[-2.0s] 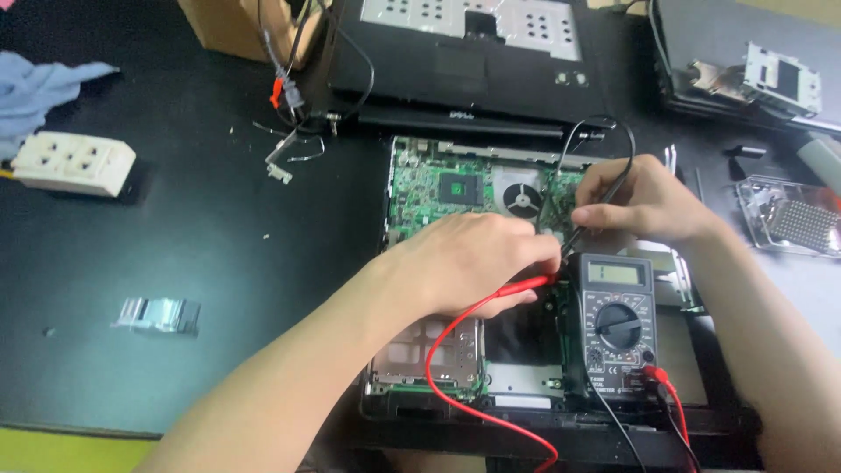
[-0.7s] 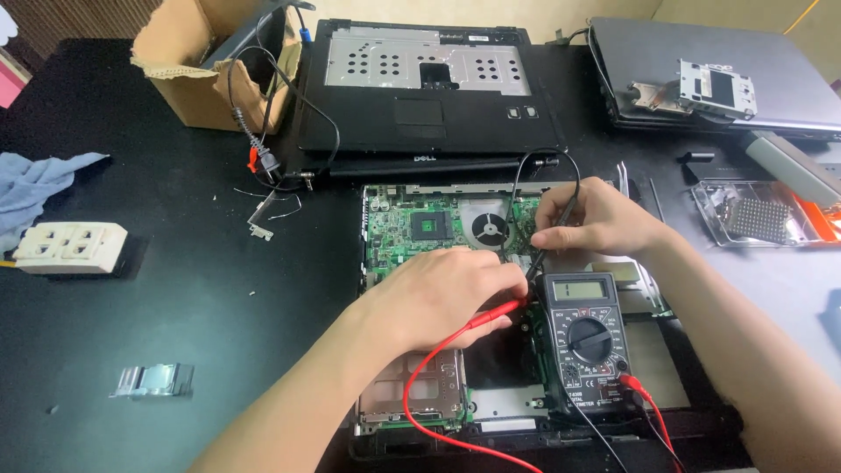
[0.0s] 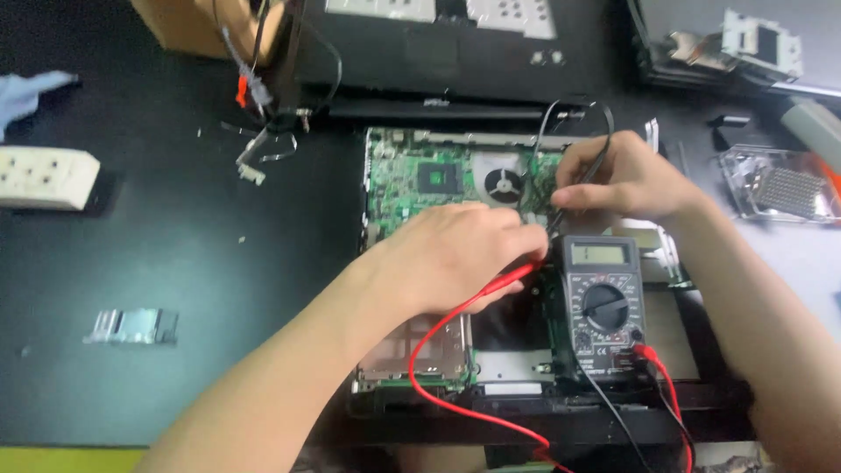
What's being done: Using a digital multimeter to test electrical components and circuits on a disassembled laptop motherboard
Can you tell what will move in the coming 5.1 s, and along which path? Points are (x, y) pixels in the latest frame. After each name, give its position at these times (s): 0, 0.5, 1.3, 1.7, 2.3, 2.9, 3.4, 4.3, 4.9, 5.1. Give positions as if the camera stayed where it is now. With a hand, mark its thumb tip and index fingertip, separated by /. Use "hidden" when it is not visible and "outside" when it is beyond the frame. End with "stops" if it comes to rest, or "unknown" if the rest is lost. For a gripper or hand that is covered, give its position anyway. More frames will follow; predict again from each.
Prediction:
left hand: (518, 284)/(527, 252) (513, 280)/(518, 261) (539, 280)/(534, 261) (537, 270)/(527, 269) (528, 279)/(535, 264) (528, 284)/(539, 259) (528, 286)/(538, 258) (526, 283)/(534, 258) (519, 282)/(529, 257) (518, 283)/(530, 260)

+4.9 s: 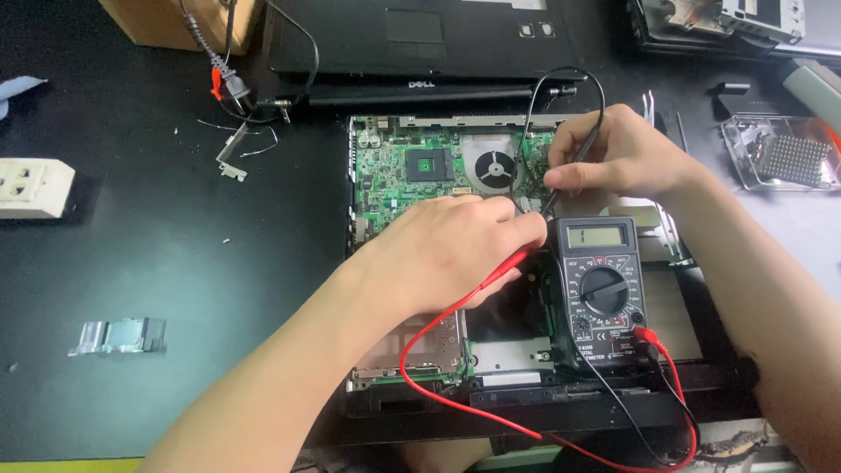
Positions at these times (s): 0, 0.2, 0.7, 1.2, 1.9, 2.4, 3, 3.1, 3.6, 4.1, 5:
red multimeter probe: (506, 265) (507, 268) (500, 294) (493, 306) (507, 286) (511, 277) (510, 277) (509, 278) (507, 287) hidden hidden
left hand: (512, 269)/(521, 242) (511, 270)/(522, 245) (492, 255)/(514, 247) (497, 255)/(525, 240) (499, 261)/(516, 243) (487, 255)/(515, 245) stops

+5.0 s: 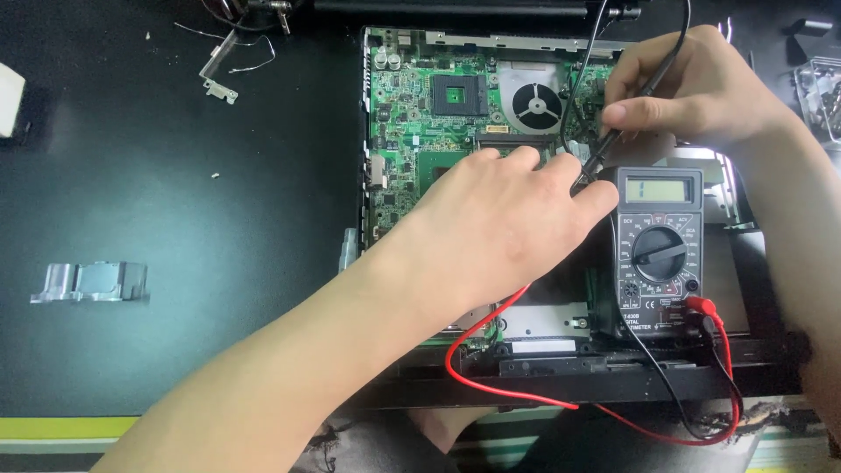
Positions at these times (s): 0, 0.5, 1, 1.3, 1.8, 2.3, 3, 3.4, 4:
red multimeter probe: hidden hidden hidden hidden hidden hidden (536, 279) (559, 251) (563, 243)
black multimeter probe: (631, 105) (631, 104) (633, 105) (635, 104) (635, 103) (636, 103) (636, 102) (644, 96) (647, 91)
left hand: (535, 207)/(567, 205) (529, 209)/(567, 209) (540, 215)/(571, 208) (542, 217)/(571, 212) (536, 220)/(573, 209) (543, 211)/(570, 211) (548, 210)/(570, 207) (566, 240)/(575, 205) (567, 230)/(573, 204)

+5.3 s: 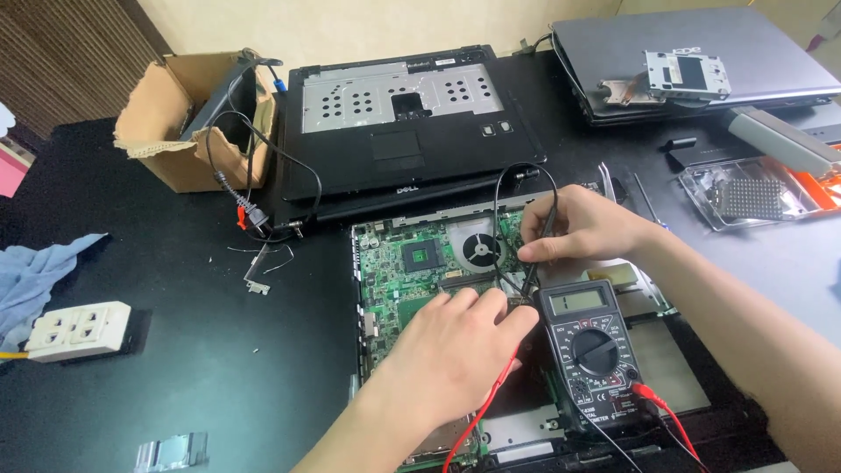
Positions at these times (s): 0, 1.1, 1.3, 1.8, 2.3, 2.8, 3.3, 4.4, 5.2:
left hand: (510, 354)/(507, 330) (510, 358)/(507, 330) (510, 357)/(507, 330) (508, 346)/(505, 338) (487, 339)/(503, 336) (487, 338)/(501, 335) (493, 337)/(504, 335) (493, 340)/(503, 338) (490, 358)/(511, 331)

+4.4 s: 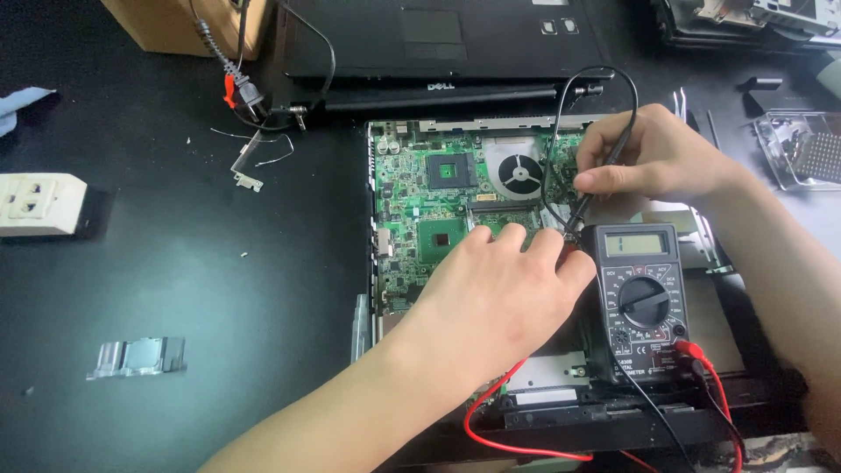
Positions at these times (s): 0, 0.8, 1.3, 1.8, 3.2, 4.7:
left hand: (535, 277)/(548, 277) (526, 297)/(557, 270) (534, 298)/(560, 274) (523, 304)/(559, 274) (523, 302)/(560, 278) (558, 300)/(560, 272)

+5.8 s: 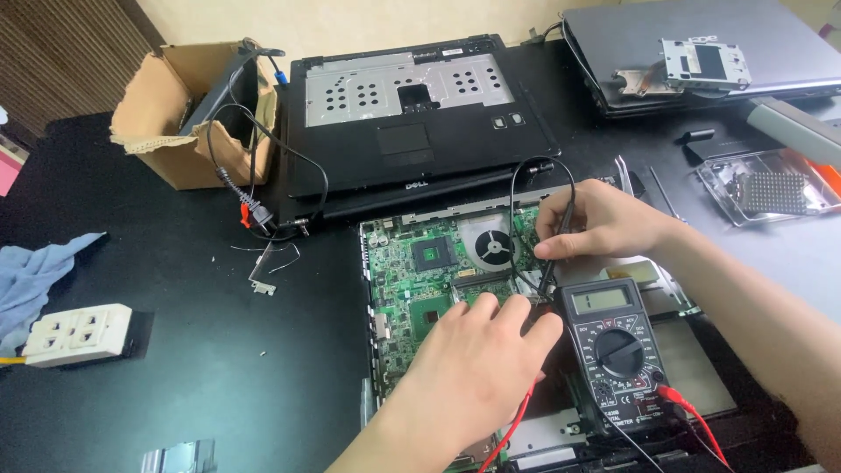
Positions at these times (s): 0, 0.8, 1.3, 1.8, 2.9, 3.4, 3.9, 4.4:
left hand: (535, 363)/(530, 339) (531, 351)/(529, 342) (513, 346)/(525, 342) (532, 367)/(532, 337) (511, 351)/(529, 341) (517, 350)/(531, 335) stops

